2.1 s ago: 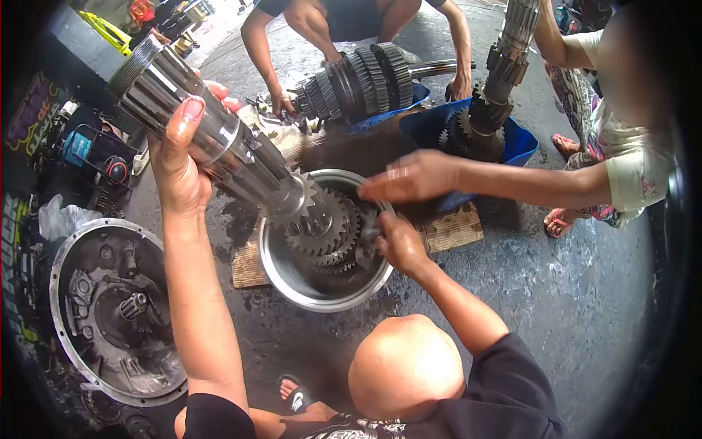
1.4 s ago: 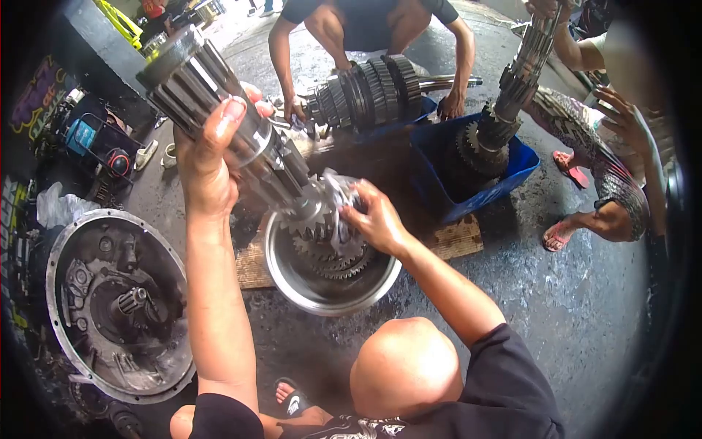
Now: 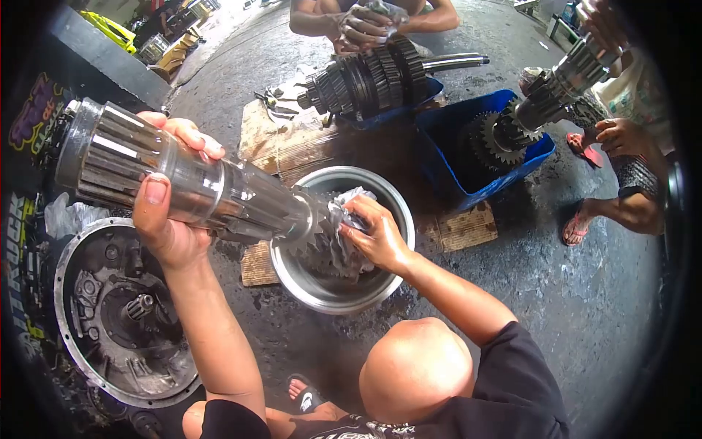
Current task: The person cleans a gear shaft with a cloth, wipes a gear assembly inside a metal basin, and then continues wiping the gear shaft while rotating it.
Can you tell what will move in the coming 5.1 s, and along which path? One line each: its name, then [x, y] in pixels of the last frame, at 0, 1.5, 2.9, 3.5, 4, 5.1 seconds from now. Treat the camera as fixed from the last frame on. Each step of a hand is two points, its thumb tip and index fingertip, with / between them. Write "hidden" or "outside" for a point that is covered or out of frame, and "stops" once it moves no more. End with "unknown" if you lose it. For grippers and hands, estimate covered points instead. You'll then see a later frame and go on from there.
long splined steel gear shaft: [225, 200] [244, 169] [253, 162] [254, 168] [243, 177] [237, 173]
small grey stained cloth: [349, 228] [346, 217] [345, 215] [342, 218] [332, 219] [328, 207]
left hand: [154, 186]/[162, 110] [161, 115]/[185, 73] [175, 84]/[189, 70] [154, 112]/[180, 63] [137, 147]/[157, 74] [143, 118]/[169, 82]
right hand: [340, 227]/[345, 211] [344, 215]/[347, 200] [336, 194]/[338, 181] [342, 218]/[343, 203] [335, 225]/[340, 214] [333, 217]/[333, 199]

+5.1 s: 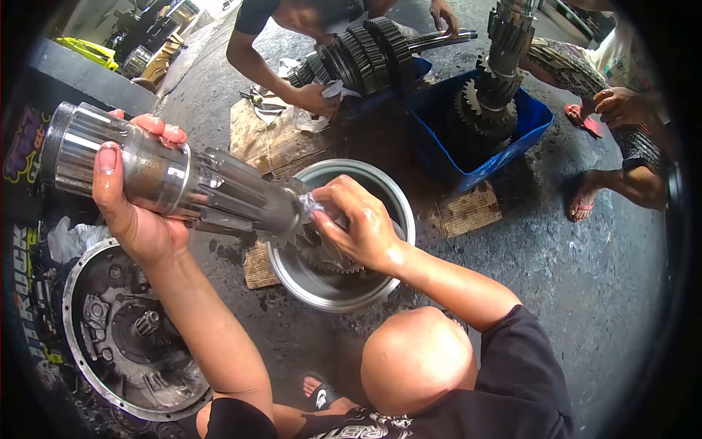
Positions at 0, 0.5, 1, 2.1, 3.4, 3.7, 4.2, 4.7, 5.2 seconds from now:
small grey stained cloth: [316, 209] [325, 212] [334, 228] [330, 216] [334, 218] [331, 218] [356, 231] [342, 234] [340, 231]
left hand: [103, 155]/[127, 108] [106, 147]/[131, 101] [106, 145]/[131, 101] [118, 134]/[138, 99] [123, 125]/[150, 99] [117, 126]/[142, 96] [125, 138]/[155, 112] [106, 167]/[146, 79] [100, 170]/[146, 81]
right hand: [322, 218]/[320, 200] [324, 210]/[328, 196] [322, 212]/[323, 199] [328, 217]/[330, 202] [326, 211]/[329, 200] [327, 214]/[329, 201] [351, 204]/[354, 195] [339, 226]/[341, 213] [335, 221]/[337, 207]

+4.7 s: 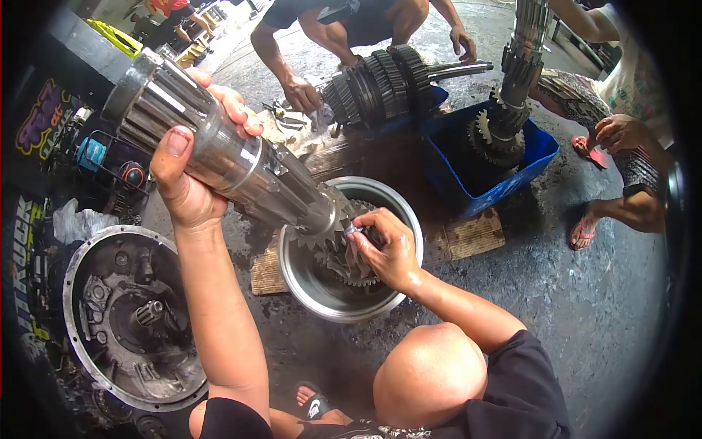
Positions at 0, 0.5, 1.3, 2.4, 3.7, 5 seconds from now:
long splined steel gear shaft: [258, 176] [261, 182] [268, 182] [270, 187] [261, 200] [253, 202]
small grey stained cloth: [356, 244] [357, 239] [374, 242] [358, 227] [365, 230] [361, 239]
left hand: [165, 141]/[207, 73] [160, 141]/[207, 75] [196, 120]/[215, 99] [193, 141]/[197, 87] [188, 134]/[218, 112] [151, 190]/[184, 92]
right hand: [354, 236]/[358, 224] [352, 230]/[356, 217] [373, 228]/[374, 217] [347, 221]/[353, 208] [361, 206]/[361, 203] [359, 216]/[361, 211]

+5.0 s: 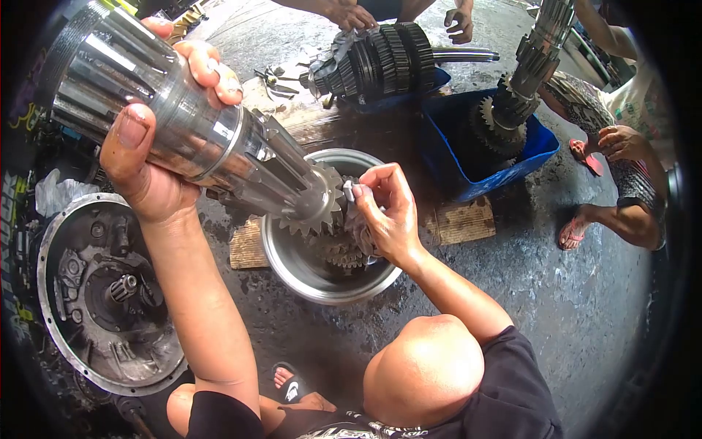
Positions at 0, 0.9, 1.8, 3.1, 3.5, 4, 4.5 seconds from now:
long splined steel gear shaft: [241, 156] [221, 165] [252, 144] [261, 149] [264, 153] [263, 158] [258, 166]
small grey stained cloth: [356, 214] [339, 214] [353, 209] [361, 222] [361, 224] [366, 237] [364, 234]
left hand: [112, 133]/[173, 20] [100, 147]/[147, 43] [135, 95]/[191, 9] [171, 87]/[175, 23] [163, 98]/[173, 28] [176, 116]/[179, 21] [162, 137]/[173, 25]
right hand: [356, 189]/[358, 184] [334, 204]/[333, 185] [349, 197]/[354, 181] [354, 214]/[358, 202] [353, 218]/[360, 205] [362, 229]/[364, 217] [358, 218]/[358, 199]

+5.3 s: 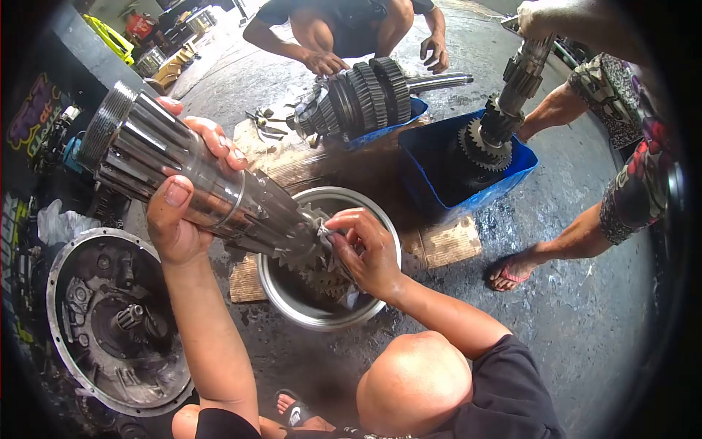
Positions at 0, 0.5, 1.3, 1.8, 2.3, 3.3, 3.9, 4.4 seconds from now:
long splined steel gear shaft: [248, 209] [245, 204] [247, 202] [239, 200] [238, 203] [240, 201] [229, 206] [226, 214]
left hand: [175, 186]/[177, 97] [162, 157]/[186, 100] [160, 153]/[188, 103] [162, 151]/[190, 103] [161, 143]/[191, 104] [204, 137]/[190, 120] [194, 154]/[208, 138] [191, 166]/[200, 147]
right hand: [333, 235]/[333, 221] [343, 239]/[339, 225] [353, 246]/[342, 229] [340, 238]/[335, 219] [346, 243]/[341, 226] [344, 236]/[340, 224] [345, 241]/[342, 226] [337, 238]/[335, 224]

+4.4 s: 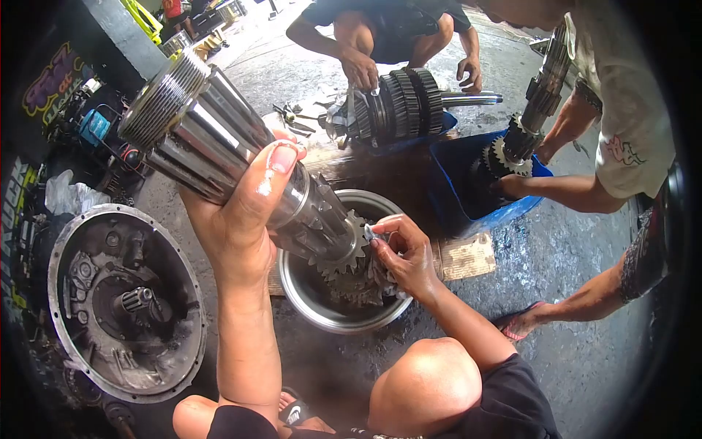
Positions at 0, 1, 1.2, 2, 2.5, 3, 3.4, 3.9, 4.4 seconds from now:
long splined steel gear shaft: [294, 206] [307, 208] [308, 209] [293, 209] [272, 220] [238, 252] [254, 186] [301, 164] [279, 268]
small grey stained cloth: [381, 261] [378, 257] [382, 271] [374, 256] [393, 250] [396, 251] [402, 258] [417, 242] [415, 246]
left hand: [264, 150]/[270, 131] [277, 148]/[275, 124] [282, 152]/[277, 132] [254, 173]/[257, 93] [240, 181]/[245, 142] [167, 209]/[159, 200] [202, 128]/[225, 112] [224, 122]/[308, 59] [191, 302]/[199, 219]
right hand: [373, 242]/[372, 228] [374, 236]/[373, 224] [380, 251]/[379, 241] [368, 234]/[366, 223] [402, 203]/[402, 193] [392, 239]/[394, 230] [408, 234]/[412, 226] [409, 239]/[414, 231] [412, 238]/[416, 231]

